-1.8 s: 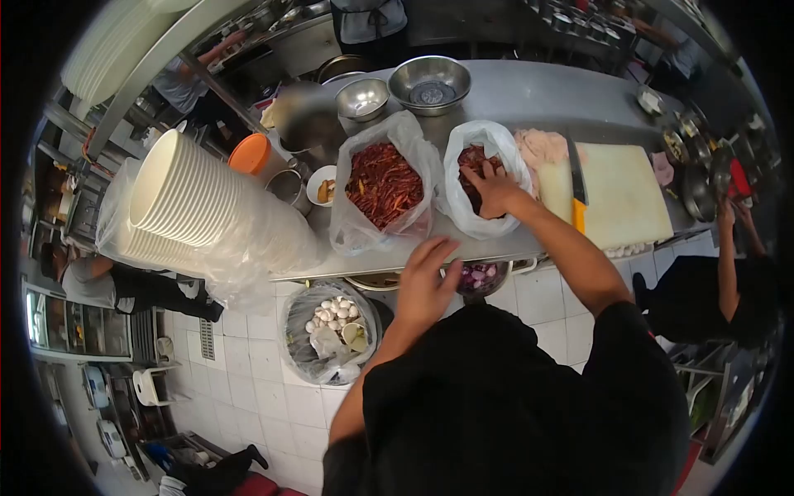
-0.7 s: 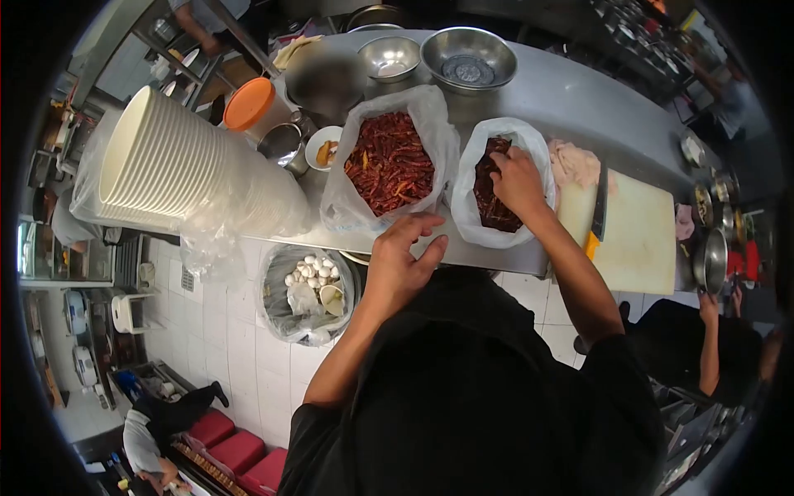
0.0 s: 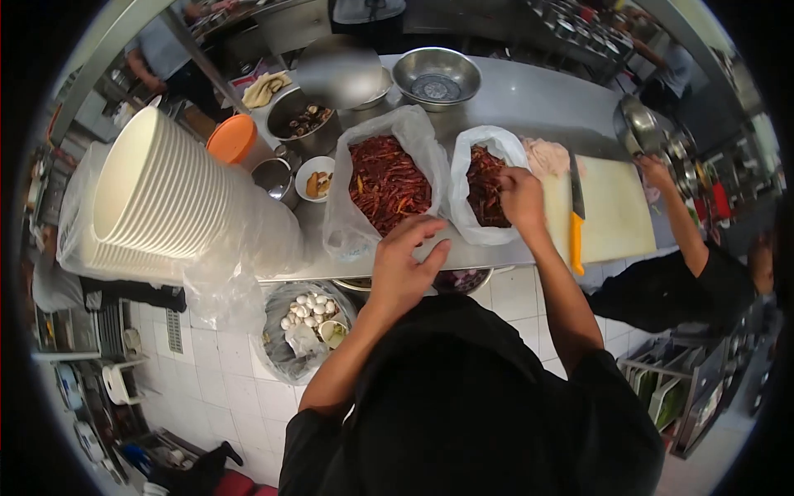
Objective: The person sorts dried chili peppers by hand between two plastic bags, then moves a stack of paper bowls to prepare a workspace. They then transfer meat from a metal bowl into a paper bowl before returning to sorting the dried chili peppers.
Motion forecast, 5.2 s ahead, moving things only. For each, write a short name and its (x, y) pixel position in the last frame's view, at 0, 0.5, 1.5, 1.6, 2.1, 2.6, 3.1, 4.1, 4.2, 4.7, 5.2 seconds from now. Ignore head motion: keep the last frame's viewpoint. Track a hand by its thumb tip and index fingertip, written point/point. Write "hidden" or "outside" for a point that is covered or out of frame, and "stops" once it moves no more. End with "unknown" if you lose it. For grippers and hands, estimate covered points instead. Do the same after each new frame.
dried red chili pepper: (500, 181) (486, 179) (395, 195) hidden hidden hidden hidden hidden hidden hidden hidden
dried red chili pepper: hidden hidden hidden hidden hidden hidden (499, 169) (424, 218) (424, 217) (401, 195) hidden
left hand: (448, 246)/(444, 222) (484, 193)/(482, 175) (399, 195)/(396, 178) (386, 199)/(381, 181) (275, 290)/(266, 272) (340, 265)/(337, 252) (420, 230)/(417, 216) (427, 225)/(423, 215) (420, 225)/(419, 213) (405, 198)/(405, 182) (333, 218)/(318, 194)
right hand: (504, 181)/(501, 177) (495, 177)/(492, 175) (479, 176)/(474, 172) (485, 166)/(481, 160) (341, 318)/(326, 317) (511, 169)/(499, 157) (501, 171)/(499, 165) (439, 214)/(432, 211) (435, 216)/(429, 212) (459, 184)/(457, 177) (347, 314)/(337, 313)

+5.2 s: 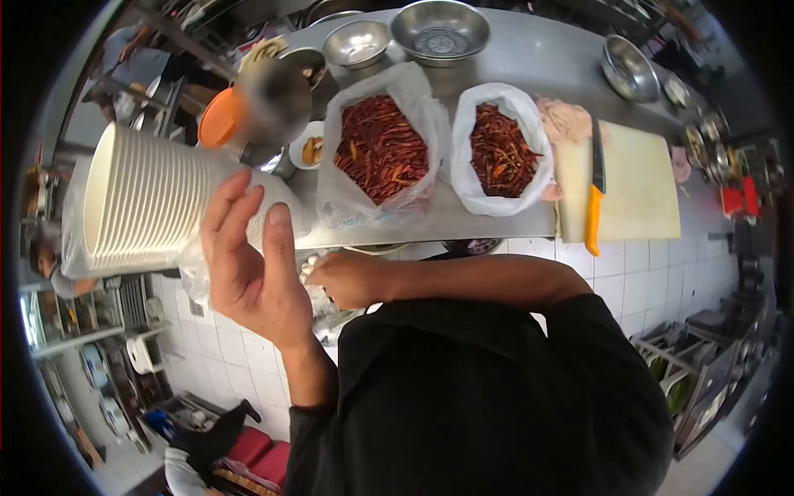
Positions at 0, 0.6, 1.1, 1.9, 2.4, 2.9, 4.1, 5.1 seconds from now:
dried red chili pepper: hidden (512, 144) (457, 162) (418, 195) hidden hidden hidden hidden
left hand: (278, 215)/(257, 194) (376, 213)/(371, 197) (463, 178)/(455, 154) (413, 206)/(414, 194) (383, 166)/(381, 150) (284, 234)/(265, 220) (116, 228)/(89, 269) (117, 231)/(89, 267)
right hand: (334, 291)/(324, 289) (515, 149)/(513, 139) (482, 168)/(473, 157) (435, 200)/(435, 196) (450, 161)/(447, 151) (323, 290)/(313, 287) (98, 239)/(100, 229) (75, 258)/(76, 245)

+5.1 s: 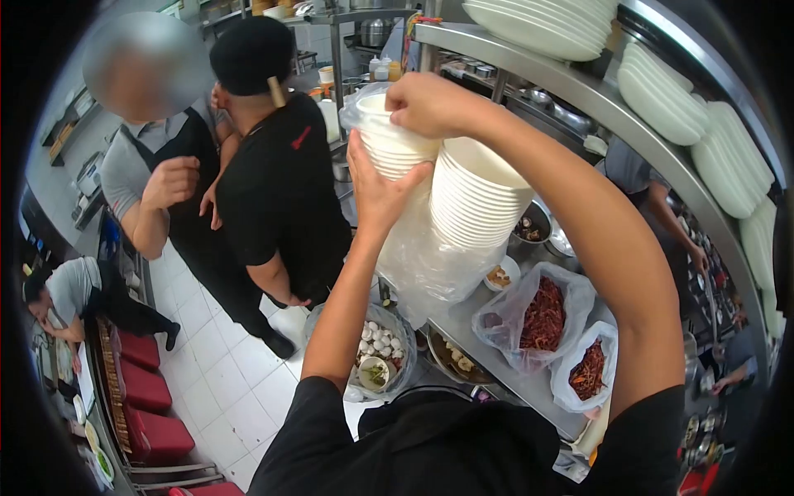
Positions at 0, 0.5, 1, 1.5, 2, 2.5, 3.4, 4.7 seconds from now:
white paper bowl: (390, 117) (411, 122) (531, 106) (633, 380) (643, 449) (661, 425) (688, 410) (682, 411)
left hand: (428, 167)/(354, 130) (491, 216)/(449, 171) (474, 176)/(455, 159) (613, 381)/(606, 376) (647, 454)/(646, 455) (671, 439)/(671, 438) (694, 428)/(692, 427) (690, 425)/(688, 425)
right hand: (390, 118)/(393, 113) (450, 187)/(459, 182) (480, 128)/(489, 116) (632, 434)/(639, 431) (651, 491)/(661, 482) (679, 483)/(681, 480) unknown

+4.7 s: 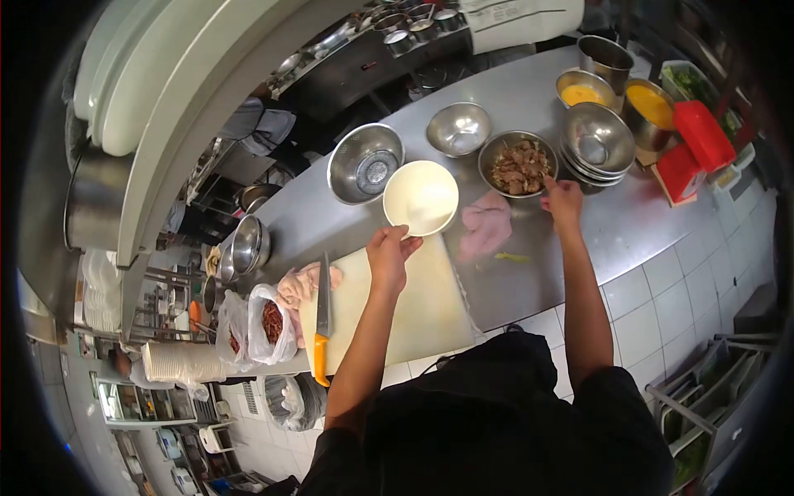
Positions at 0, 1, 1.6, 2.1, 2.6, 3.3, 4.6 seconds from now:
white paper bowl: (421, 198) (530, 183) (510, 169) (509, 110) stops
metal bowl of meat: (519, 165) (518, 133) (516, 129) (508, 81) stops
small empty metal bowl: (459, 129) (459, 129) (451, 136) (480, 170) (599, 135) stops
left hand: (402, 227)/(400, 231) (505, 169)/(502, 170) (443, 156)/(444, 159) (457, 198)/(454, 200) (588, 190)/(580, 190) (328, 409)/(332, 400) (228, 359)/(216, 355)
right hand: (548, 178)/(554, 185) (552, 148)/(558, 151) (528, 149)/(540, 155) (556, 111)/(555, 109) (654, 228)/(653, 221) (355, 336)/(356, 322) (233, 327)/(236, 325)

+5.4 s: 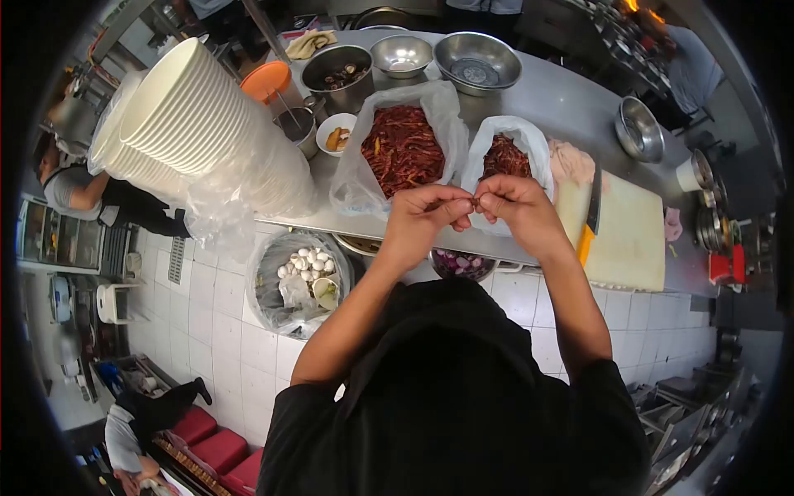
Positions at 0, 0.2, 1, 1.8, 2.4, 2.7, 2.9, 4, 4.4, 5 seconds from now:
dried red chili pepper: hidden hidden hidden hidden hidden hidden (506, 153) (475, 197) hidden hidden
left hand: (465, 205)/(470, 200) (459, 202)/(468, 197) (258, 201)/(242, 185) (418, 220)/(418, 208) (446, 232)/(445, 222) (436, 229)/(436, 219) (451, 218)/(450, 208) (472, 205)/(471, 197) (403, 155)/(394, 146) (498, 168)/(493, 148)
right hand: (481, 199)/(474, 200) (488, 194)/(480, 195) (329, 271)/(311, 256) (533, 173)/(525, 162) (509, 159)/(509, 157) (514, 149)/(514, 146) (508, 157)/(506, 150) (489, 197)/(480, 188) (530, 169)/(521, 159) (518, 143)/(512, 141)

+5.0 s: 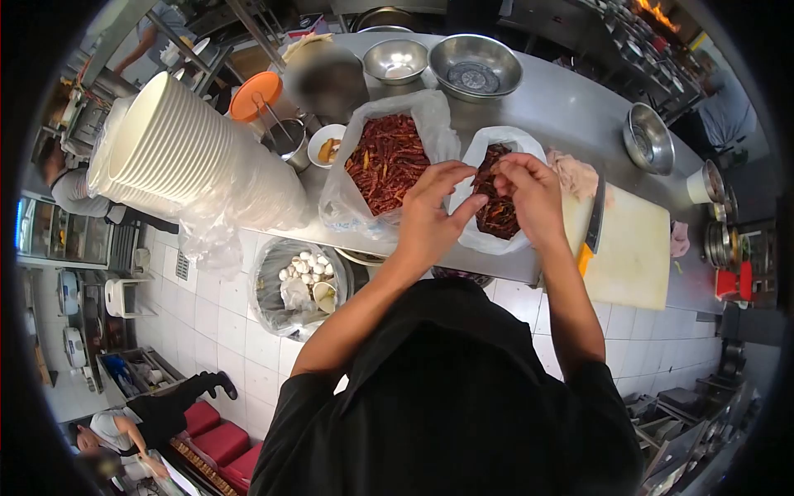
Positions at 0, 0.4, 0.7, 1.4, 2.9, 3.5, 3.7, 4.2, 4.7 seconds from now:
dried red chili pepper: (491, 175) (474, 192) (459, 195) (442, 203) hidden hidden hidden hidden hidden
left hand: (478, 194)/(473, 172) (464, 198)/(465, 188) (450, 194)/(450, 188) (436, 210)/(437, 199) (309, 265)/(313, 251) (443, 261)/(445, 243) (456, 265)/(456, 247) (461, 262)/(459, 244) (517, 195)/(515, 179)
right hand: (505, 163)/(500, 160) (484, 188)/(481, 181) (469, 197)/(463, 189) (450, 201)/(447, 198) (479, 216)/(474, 201) (520, 197)/(505, 189) (513, 198)/(498, 191) (508, 195)/(500, 194) (529, 181)/(526, 176)

